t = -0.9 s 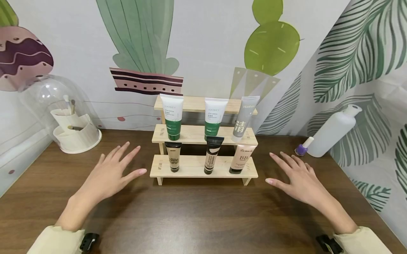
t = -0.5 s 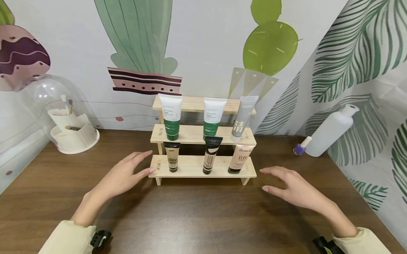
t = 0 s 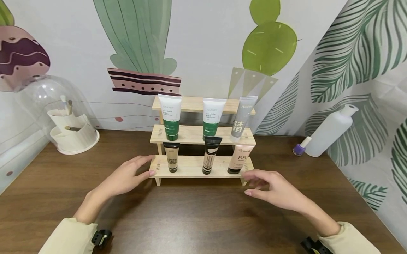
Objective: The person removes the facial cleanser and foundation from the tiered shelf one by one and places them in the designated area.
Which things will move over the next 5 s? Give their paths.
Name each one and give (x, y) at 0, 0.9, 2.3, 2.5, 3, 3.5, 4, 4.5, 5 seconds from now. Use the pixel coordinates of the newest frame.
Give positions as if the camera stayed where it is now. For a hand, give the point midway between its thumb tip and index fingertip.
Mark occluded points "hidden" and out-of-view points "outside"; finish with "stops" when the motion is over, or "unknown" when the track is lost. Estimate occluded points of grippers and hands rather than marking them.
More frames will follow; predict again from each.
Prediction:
small beige foundation tube with black cap: (172, 157) (172, 157) (172, 157) (173, 159) (180, 175) (212, 182) (255, 180) (274, 159) (264, 154)
right hand: (244, 186) (193, 182) (173, 163) (175, 167) (183, 184) (215, 190) (254, 186) (276, 163) (266, 154)

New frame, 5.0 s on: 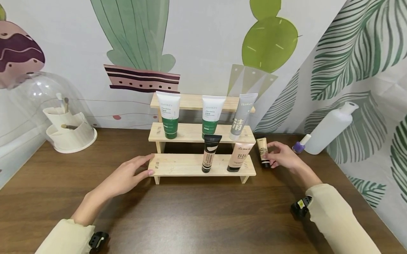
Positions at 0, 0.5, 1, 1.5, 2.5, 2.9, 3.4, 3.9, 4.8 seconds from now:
right hand: (265, 152) (263, 148) (261, 145) (262, 145) (264, 145) (266, 148) (270, 151) (265, 160) (246, 179)

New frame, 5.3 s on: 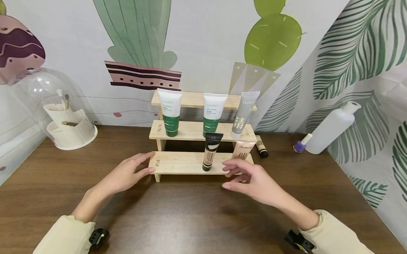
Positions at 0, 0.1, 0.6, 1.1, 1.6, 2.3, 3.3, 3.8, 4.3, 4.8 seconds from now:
black and beige concealer tube: (211, 152) (211, 152) (211, 152) (211, 151) (211, 151) (210, 153) (214, 163) (229, 171) (253, 169) (271, 156)
right hand: (225, 176) (221, 173) (212, 167) (209, 163) (208, 161) (209, 163) (215, 175) (228, 180) (250, 177) (270, 167)

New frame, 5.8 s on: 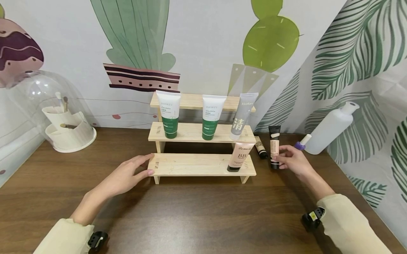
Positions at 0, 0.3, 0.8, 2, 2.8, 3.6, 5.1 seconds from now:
black and beige concealer tube: (275, 147) (272, 147) (270, 150) (268, 149) (265, 146) (263, 143) (263, 143)
right hand: (276, 153) (276, 152) (274, 153) (274, 152) (271, 148) (276, 153) (247, 165)

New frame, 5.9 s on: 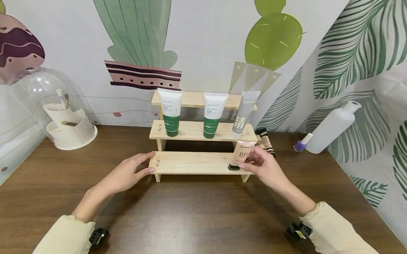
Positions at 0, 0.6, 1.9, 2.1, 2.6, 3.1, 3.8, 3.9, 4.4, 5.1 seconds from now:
pink BB cream tube: (240, 155) (241, 155) (271, 151) (275, 150) (284, 149) (283, 150) (280, 150) (280, 150) (278, 148) (275, 144)
right hand: (241, 162) (242, 161) (275, 158) (279, 158) (288, 155) (289, 154) (285, 152) (285, 151) (285, 151) (281, 151)

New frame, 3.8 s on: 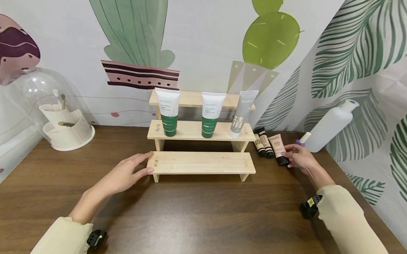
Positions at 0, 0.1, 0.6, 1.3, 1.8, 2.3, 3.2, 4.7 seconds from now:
pink BB cream tube: (279, 150) (278, 150) (276, 147) (273, 143) stops
right hand: (284, 151) (283, 150) (283, 150) (279, 150) (281, 150) (283, 150) (257, 151) (185, 137)

